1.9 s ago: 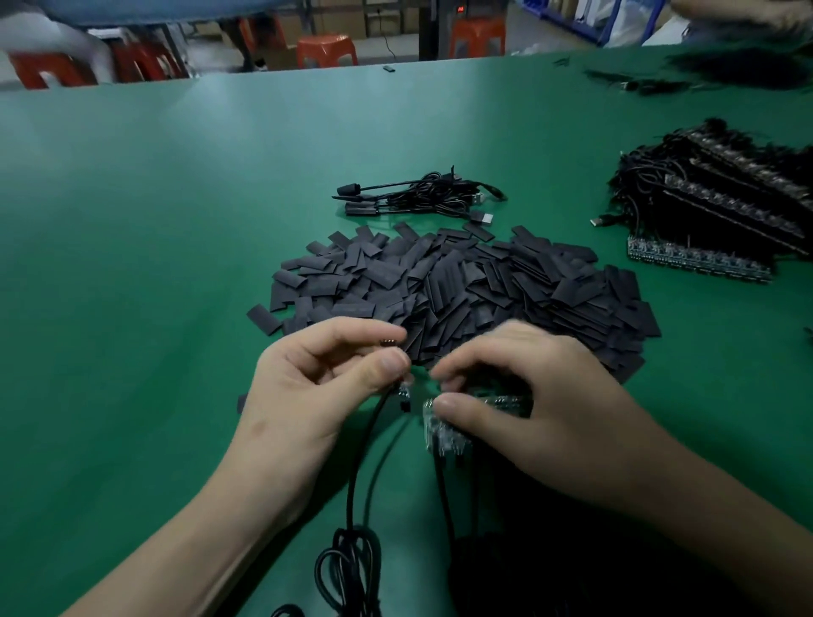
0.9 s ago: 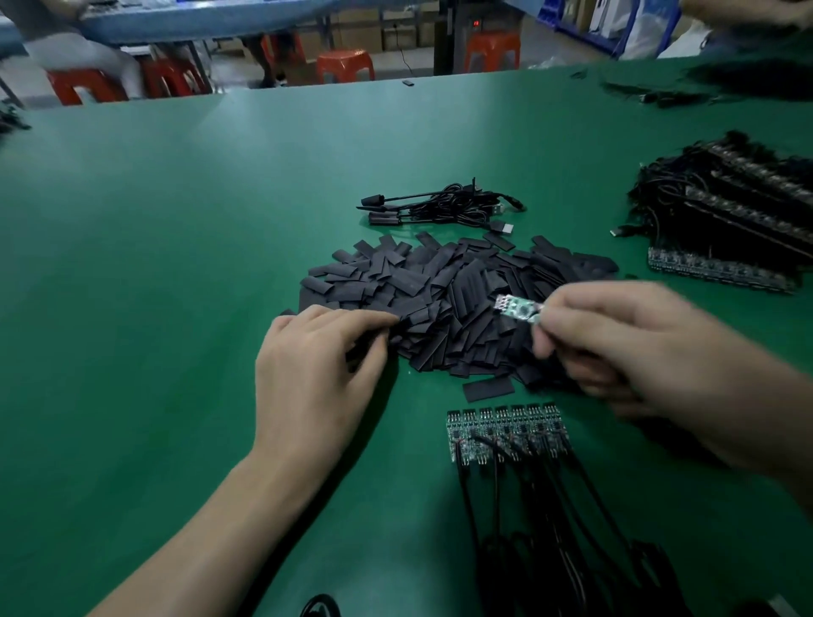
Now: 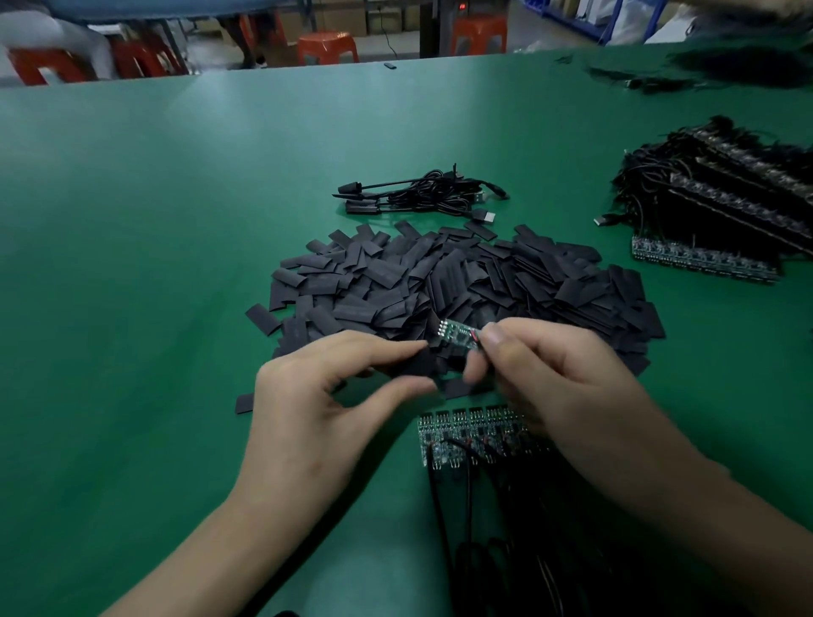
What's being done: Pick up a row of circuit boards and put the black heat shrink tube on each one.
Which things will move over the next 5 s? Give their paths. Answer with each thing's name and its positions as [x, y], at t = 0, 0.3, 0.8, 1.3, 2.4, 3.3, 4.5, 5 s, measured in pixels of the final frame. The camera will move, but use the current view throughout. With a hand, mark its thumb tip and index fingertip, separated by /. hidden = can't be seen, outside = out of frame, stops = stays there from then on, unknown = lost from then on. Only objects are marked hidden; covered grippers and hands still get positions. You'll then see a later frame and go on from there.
small circuit board with black cable: [460, 335] [460, 359] [455, 374] [454, 382] [442, 388] [442, 372] [435, 354] [431, 341]
black heat shrink tube: [409, 364] [415, 360] [412, 373] [418, 386] [423, 392] [420, 374] [435, 354] [430, 339]
left hand: [437, 383]/[424, 341] [425, 378]/[416, 342] [422, 379]/[417, 351] [431, 395]/[429, 363] [435, 398]/[437, 368] [430, 381]/[437, 348] [432, 397]/[390, 313] [438, 389]/[394, 278]
right hand: [486, 329]/[467, 379] [486, 343]/[489, 405] [477, 360]/[491, 428] [467, 371]/[487, 433] [473, 382]/[469, 383] [474, 383]/[468, 389] [462, 390]/[451, 389] [466, 381]/[449, 372]

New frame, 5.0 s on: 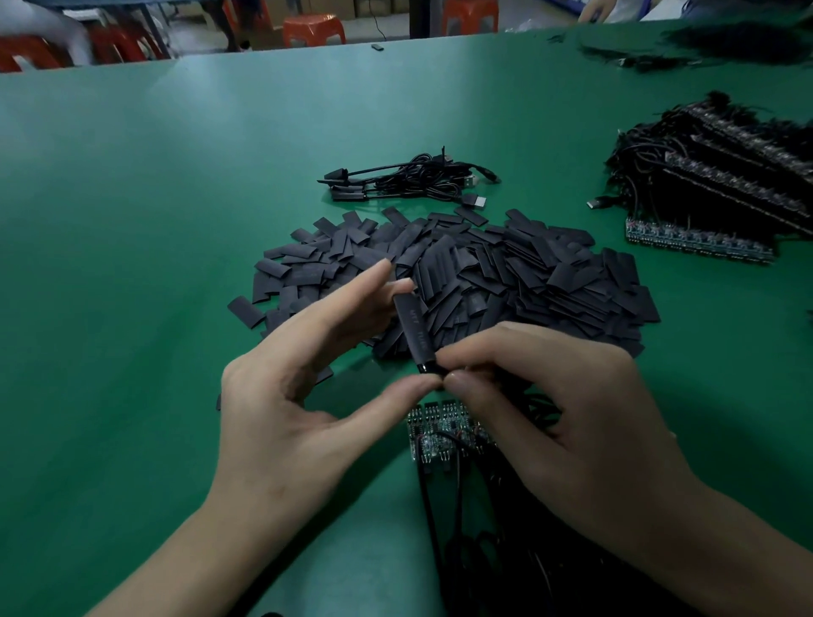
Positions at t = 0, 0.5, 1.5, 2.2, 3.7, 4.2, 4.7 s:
row of green circuit boards with black cables: [455, 433] [455, 433] [455, 433] [456, 425] [477, 402] [457, 426] [457, 426]
small circuit board with black cable: [415, 331] [417, 334] [381, 324] [331, 153] [331, 169] stops
black heat shrink tube: [414, 328] [416, 333] [381, 324] [331, 153] [331, 169] stops
small circuit board with black cable: hidden hidden hidden hidden [369, 361] [447, 289] [505, 257]
left hand: [426, 381]/[378, 265] [423, 378]/[392, 285] [407, 357]/[352, 268] [451, 435]/[423, 393] [386, 368]/[373, 337] [319, 308]/[334, 277] [323, 332]/[332, 322]
right hand: [455, 372]/[438, 363] [453, 376]/[436, 360] [459, 377]/[451, 377] [384, 113]/[384, 100] [424, 400]/[429, 401] [447, 321]/[434, 354] [523, 260]/[524, 295]

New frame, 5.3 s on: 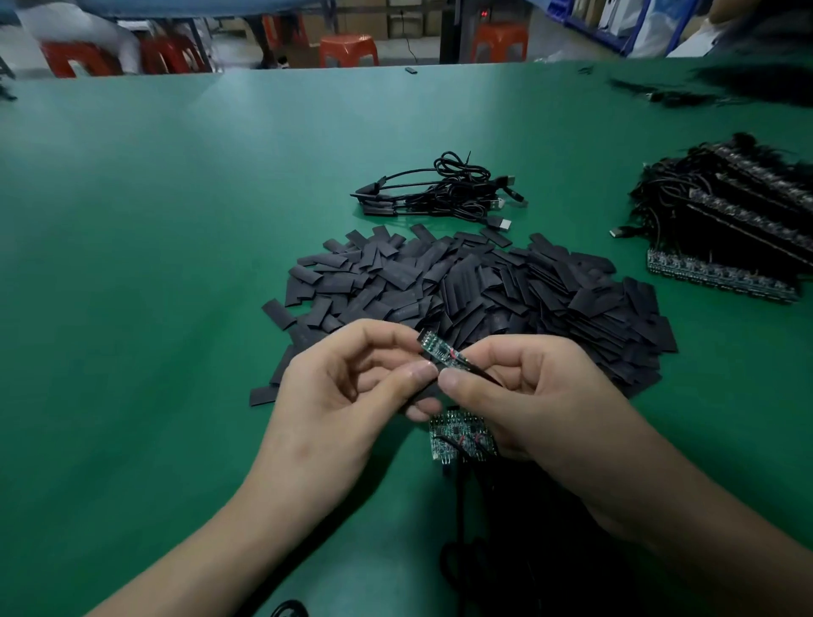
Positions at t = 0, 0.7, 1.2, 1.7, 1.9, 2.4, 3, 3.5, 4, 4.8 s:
small circuit board with black cable: [442, 352] [465, 366] [465, 370] [466, 388] [456, 402] [451, 383] [449, 382] [447, 370] [435, 347] [426, 359]
black heat shrink tube: [419, 392] [410, 357] [415, 366] [426, 387] [437, 404] [426, 383] [427, 383] [427, 371] [434, 346] [426, 359]
left hand: [435, 373]/[428, 357] [421, 372]/[420, 341] [428, 381]/[429, 353] [444, 401]/[438, 368] [459, 413]/[455, 383] [454, 396]/[448, 368] [451, 392]/[447, 368] [446, 383]/[447, 355] [456, 389]/[427, 296] [447, 388]/[423, 295]
right hand: [439, 372]/[427, 389] [484, 353]/[492, 401] [480, 359]/[489, 409] [475, 377]/[482, 422] [464, 392]/[475, 432] [480, 377]/[477, 381] [480, 379]/[476, 380] [469, 380]/[473, 368] [465, 383]/[458, 376] [466, 395]/[453, 381]

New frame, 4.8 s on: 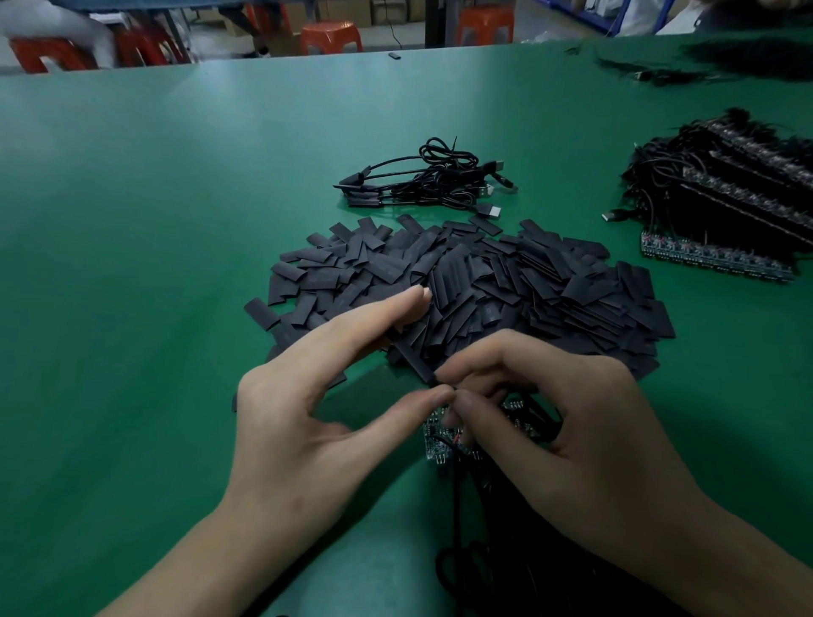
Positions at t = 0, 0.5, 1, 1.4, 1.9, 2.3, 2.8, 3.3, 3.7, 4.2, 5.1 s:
row of green circuit boards with black cables: [466, 433] [466, 433] [466, 433] [466, 433] [466, 433] [466, 433] [467, 426] [485, 397] [495, 390] [504, 395] [499, 417]
small circuit board with black cable: [414, 359] [411, 330] [411, 336] [431, 359] [404, 338] [465, 204] [383, 151] stops
black heat shrink tube: [414, 359] [411, 330] [411, 336] [431, 359] [404, 338] [465, 204] [383, 151] stops
left hand: [437, 388]/[408, 290] [427, 374]/[388, 271] [438, 381]/[389, 271] [450, 414]/[447, 282] [419, 377]/[379, 277] [422, 364]/[411, 304] [475, 466]/[446, 407] [457, 431]/[463, 417] [463, 434]/[453, 389] [446, 410]/[453, 389] [434, 392]/[437, 368]
right hand: [458, 395]/[444, 381] [457, 378]/[441, 365] [452, 364]/[439, 393] [466, 375]/[457, 361] [459, 393]/[446, 388] [514, 213]/[498, 211] [398, 111]/[393, 96] [459, 408]/[461, 403] [475, 382]/[470, 384] [451, 401]/[458, 405] [439, 438]/[433, 436]

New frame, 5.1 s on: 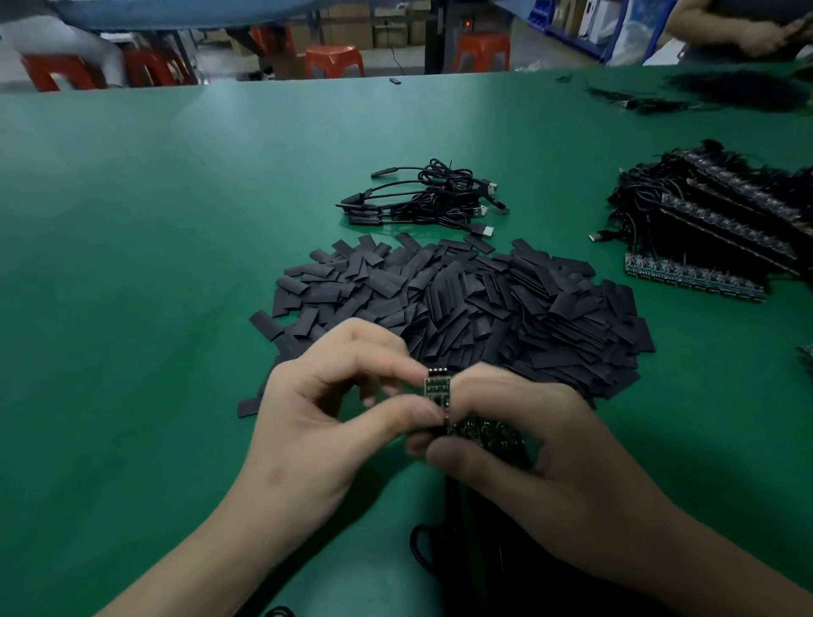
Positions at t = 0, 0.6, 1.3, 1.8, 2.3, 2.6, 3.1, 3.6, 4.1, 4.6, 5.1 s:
small circuit board with black cable: [437, 391] [448, 366] [460, 342] [458, 360] [460, 373] [457, 383] [464, 400] [459, 410] [447, 403] [434, 384] [427, 375]
black heat shrink tube: hidden hidden [428, 378] [420, 386] [396, 364] [406, 374] [420, 396] [423, 406] [428, 399] [414, 381] [412, 374]

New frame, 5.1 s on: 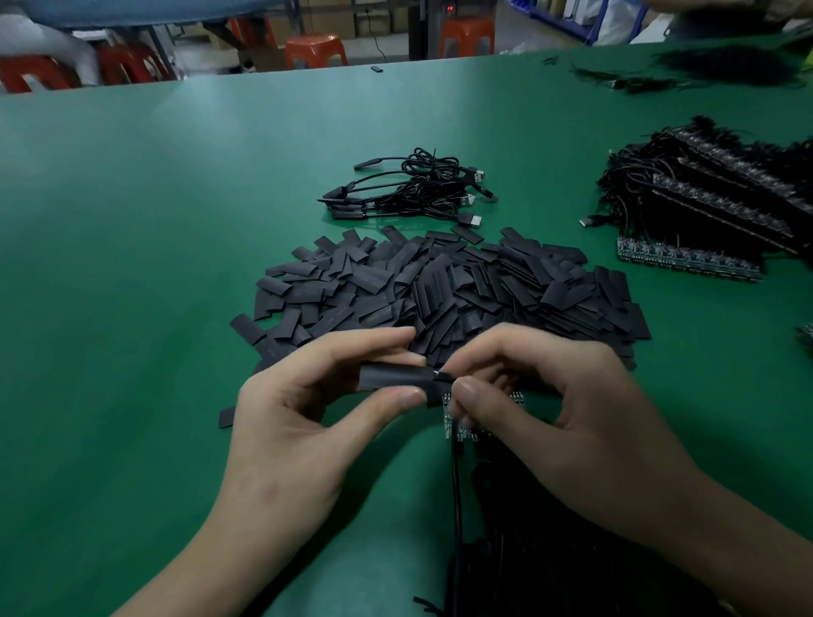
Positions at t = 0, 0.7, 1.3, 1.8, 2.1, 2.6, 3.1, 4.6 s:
small circuit board with black cable: [413, 377] [409, 355] [410, 358] [423, 371] [424, 367] [414, 353] [420, 366] [318, 175]
black heat shrink tube: [396, 377] [408, 354] [410, 358] [423, 371] [424, 367] [414, 353] [415, 366] [318, 175]
left hand: [423, 395]/[409, 328] [437, 387]/[394, 298] [429, 396]/[386, 301] unknown
right hand: [456, 384]/[448, 379] [439, 397]/[435, 379] [448, 397]/[440, 383] [455, 394]/[443, 380] [511, 49]/[498, 74] [449, 396]/[442, 386] [459, 374]/[458, 389] [468, 430]/[475, 394]

